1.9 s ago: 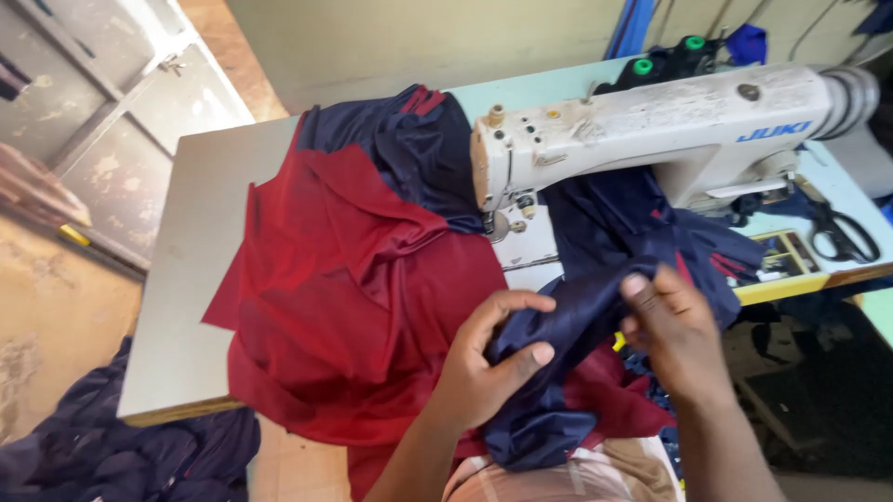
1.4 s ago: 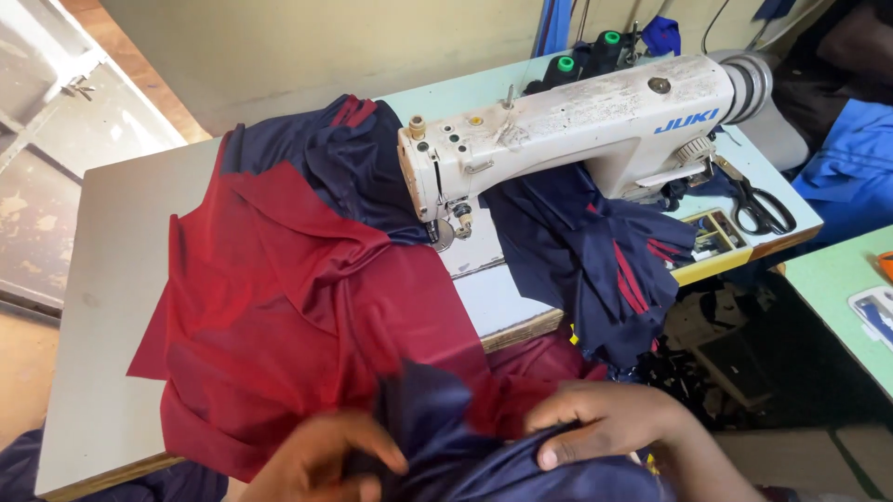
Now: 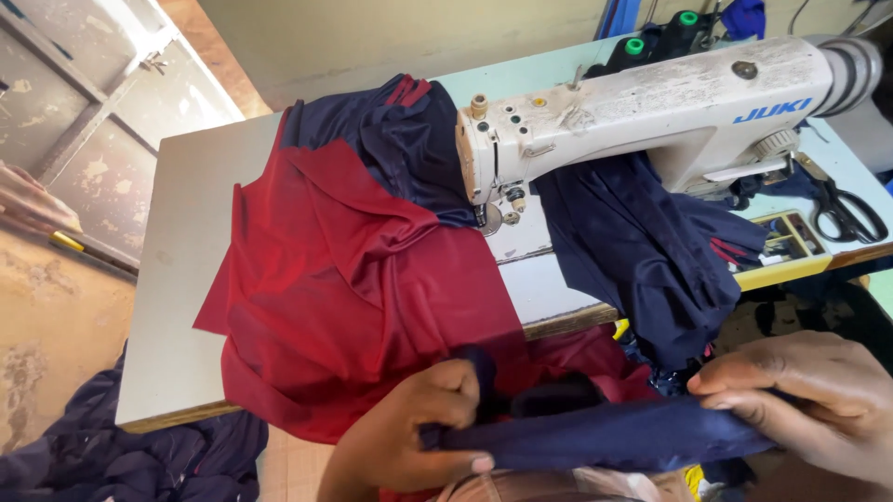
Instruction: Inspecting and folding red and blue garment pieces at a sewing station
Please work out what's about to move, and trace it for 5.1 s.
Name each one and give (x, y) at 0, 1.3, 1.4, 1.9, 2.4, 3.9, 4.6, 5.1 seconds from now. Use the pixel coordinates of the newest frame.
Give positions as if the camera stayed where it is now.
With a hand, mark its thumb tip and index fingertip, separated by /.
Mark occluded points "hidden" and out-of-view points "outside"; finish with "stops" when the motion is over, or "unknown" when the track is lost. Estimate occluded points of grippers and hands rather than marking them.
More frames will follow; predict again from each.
red fabric panel: (356, 293) (290, 243) (288, 243) (280, 230) (272, 229) (297, 233) (302, 220) (296, 228)
navy gathered fabric piece: (600, 432) (431, 338) (422, 322) (412, 288) (406, 287) (400, 304) (393, 284) (388, 266)
left hand: (494, 464)/(439, 440) (413, 219)/(398, 213) (397, 207)/(386, 208) (370, 183)/(362, 185) (379, 193)/(369, 201) (511, 238)/(490, 202) (511, 303)/(498, 265) (488, 236)/(471, 212)
right hand: (717, 398)/(699, 386) (500, 404)/(509, 416) (495, 385)/(502, 400) (499, 306)/(501, 322) (486, 294)/(486, 292) (712, 179)/(716, 169) (613, 230)/(602, 231) (508, 308)/(493, 295)

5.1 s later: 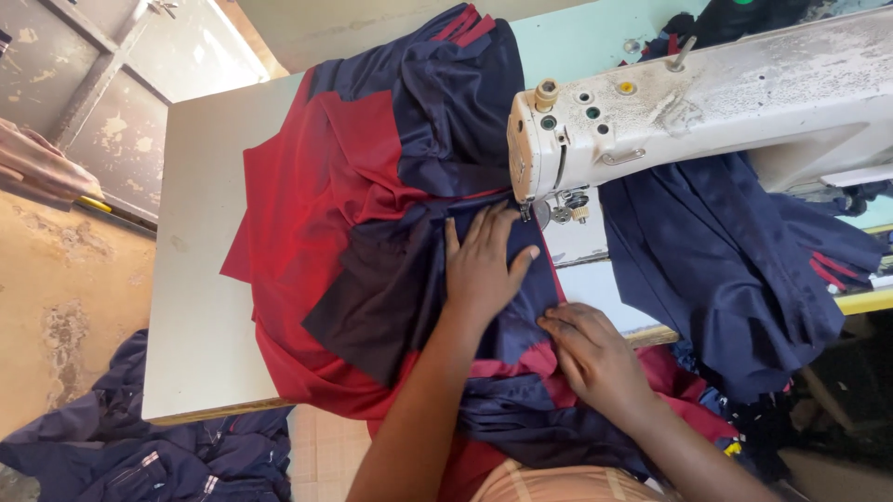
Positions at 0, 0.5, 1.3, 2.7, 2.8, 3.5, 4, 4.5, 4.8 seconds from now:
red fabric panel: (314, 237) (314, 244) (311, 224) (327, 277) (313, 291) (297, 280) stops
navy gathered fabric piece: (419, 286) (424, 264) (401, 230) (448, 337) (457, 353) (433, 372) stops
navy piece with red stripes: (544, 425) (544, 425) (544, 425) (544, 425) (544, 425) (603, 465) (535, 425) (470, 495) (462, 439)
left hand: (534, 247)/(514, 215) (534, 291)/(525, 252) (522, 230)/(496, 170) (444, 293)/(412, 265) (472, 326)/(449, 286) (575, 455)/(582, 450) (243, 468)/(293, 449) (195, 447)/(227, 465) (383, 389)/(346, 355)
right hand: (556, 340)/(538, 323) (563, 380)/(541, 367) (828, 206)/(828, 180) (614, 375)/(599, 374) (638, 387)/(618, 383) outside/(639, 482) (753, 343)/(723, 343) outside (549, 452)/(565, 454)

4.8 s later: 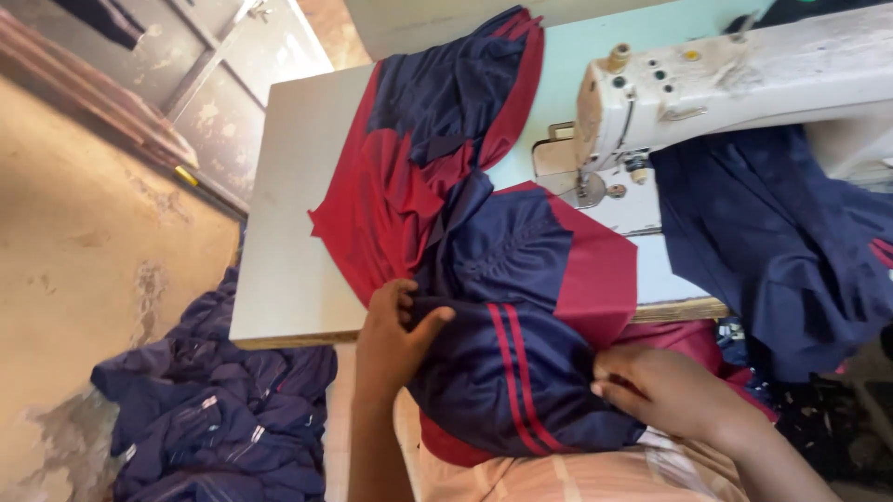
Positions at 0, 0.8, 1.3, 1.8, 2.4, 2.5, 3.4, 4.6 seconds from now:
navy gathered fabric piece: (500, 251) (500, 251) (500, 251) (500, 251) (482, 197) (475, 190) (467, 174) (471, 171)
navy piece with red stripes: (509, 379) (451, 312) (536, 347) (545, 311) (487, 302) (479, 296) (475, 288) (481, 253)
left hand: (448, 313)/(415, 288) (610, 351)/(615, 339) (501, 327)/(557, 300) (587, 217)/(578, 211) (609, 268)/(600, 224) (592, 242)/(582, 203) (602, 237)/(602, 202) (519, 254)/(520, 268)
right hand: (594, 389)/(609, 393) (549, 362)/(540, 323) (589, 354)/(581, 348) (593, 350)/(588, 349) (622, 332)/(604, 324) (675, 291)/(662, 290) (885, 187)/(890, 166) (539, 323)/(536, 305)

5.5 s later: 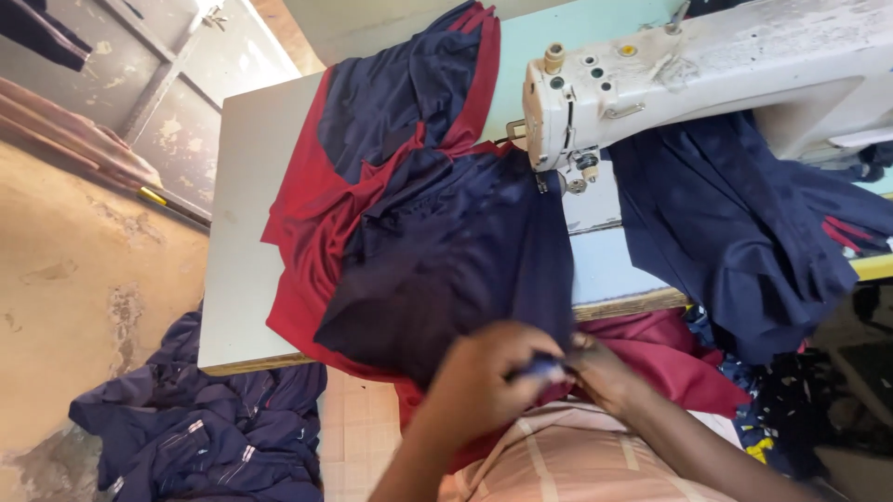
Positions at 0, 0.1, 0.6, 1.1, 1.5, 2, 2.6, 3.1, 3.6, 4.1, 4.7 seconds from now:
red fabric panel: (321, 237) (325, 239) (329, 240) (329, 245) (332, 246) (339, 230) (332, 227) (322, 212) (307, 165) stops
navy gathered fabric piece: (405, 188) (405, 188) (405, 188) (420, 182) (416, 167) (404, 165) (401, 158) hidden hidden hidden hidden
navy piece with red stripes: (460, 272) (471, 280) (479, 279) (474, 266) (458, 225) (451, 163) (443, 161) (456, 138) (467, 112) stops
red fabric panel: (656, 356) (656, 356) (656, 356) (656, 356) (656, 356) (656, 356) (656, 356) (656, 356) (520, 353) (528, 391) (598, 406)
left hand: (553, 372)/(558, 354) (557, 398)/(568, 372) (549, 401)/(572, 384) (568, 310)/(560, 272) (571, 270)/(544, 207) (551, 198)/(526, 133) (549, 211)/(522, 134) (457, 226)/(439, 161) (608, 372)/(612, 351) (617, 393)/(620, 365) (460, 354)/(487, 313)
right hand: (545, 358)/(546, 347) (556, 376)/(557, 370) (581, 377)/(568, 386) (564, 348)/(565, 366) (603, 280)/(585, 270) (818, 166)/(832, 132) (731, 168)/(729, 148) (585, 235)/(579, 226) (651, 398)/(641, 372) (690, 370)/(695, 380) (762, 336)/(725, 320)

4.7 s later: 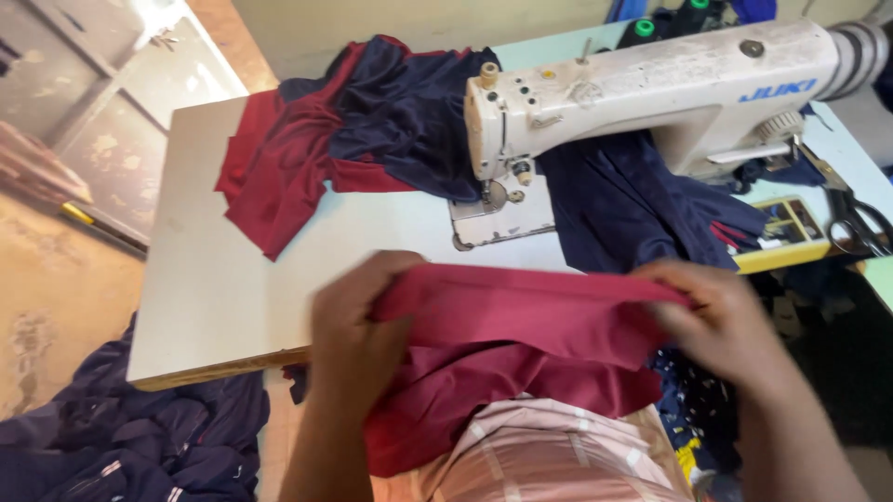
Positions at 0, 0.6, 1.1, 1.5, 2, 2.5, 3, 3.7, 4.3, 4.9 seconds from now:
red fabric panel: (516, 328) (497, 286) (265, 311) (310, 265) (321, 244) (354, 275) (375, 263) (377, 255) stops
navy piece with red stripes: (635, 209) (635, 209) (635, 209) (635, 209) (635, 209) (635, 209) (635, 209) (662, 229) (572, 272) (526, 345)
left hand: (401, 315)/(426, 275) (334, 225)/(351, 237) outside (426, 241)/(434, 249) (441, 234)/(454, 221) (462, 255)/(454, 209) (477, 247)/(470, 217) (508, 269)/(506, 241) (501, 298)/(519, 269) (511, 325)/(529, 309)

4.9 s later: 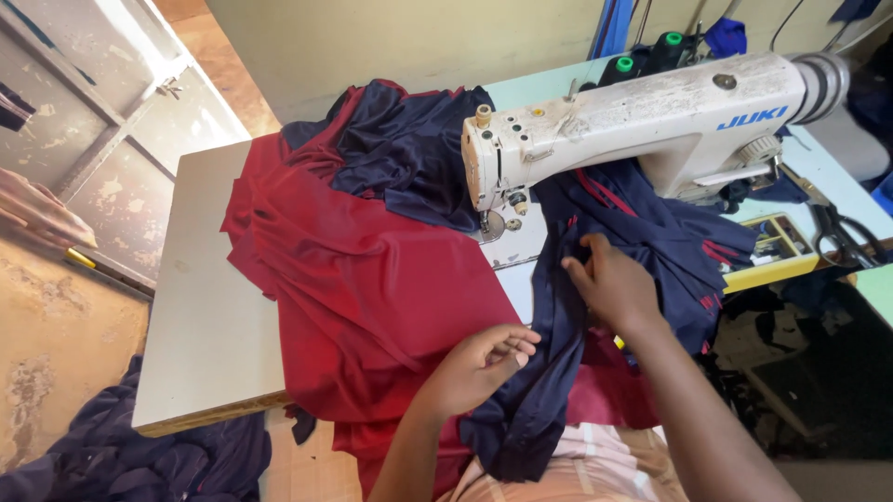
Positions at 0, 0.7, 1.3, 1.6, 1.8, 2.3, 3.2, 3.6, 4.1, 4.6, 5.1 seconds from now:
navy piece with red stripes: (537, 376) (562, 423) (573, 415) stops
navy gathered fabric piece: (649, 244) (649, 244) (630, 256) (643, 342) (623, 374) (539, 379) (447, 339) (437, 322) (441, 320) stops
left hand: (520, 356)/(537, 339) (506, 441)/(508, 418) (594, 319)/(614, 267) (542, 337)/(585, 310) (514, 347)/(520, 323) (428, 343)/(451, 330) (439, 238)/(440, 236) (408, 241)/(416, 221) (402, 222)/(396, 216) (407, 218)/(398, 215) (410, 218)/(409, 208)
right hand: (567, 266)/(580, 255) (653, 372)/(673, 383) (677, 304)/(665, 296) (711, 352)/(696, 341) (732, 340)/(717, 331) (631, 359)/(623, 360) (774, 267)/(778, 257) (787, 212)/(797, 190) (528, 361)/(537, 378) (540, 343)/(564, 376) (537, 372)/(540, 381)

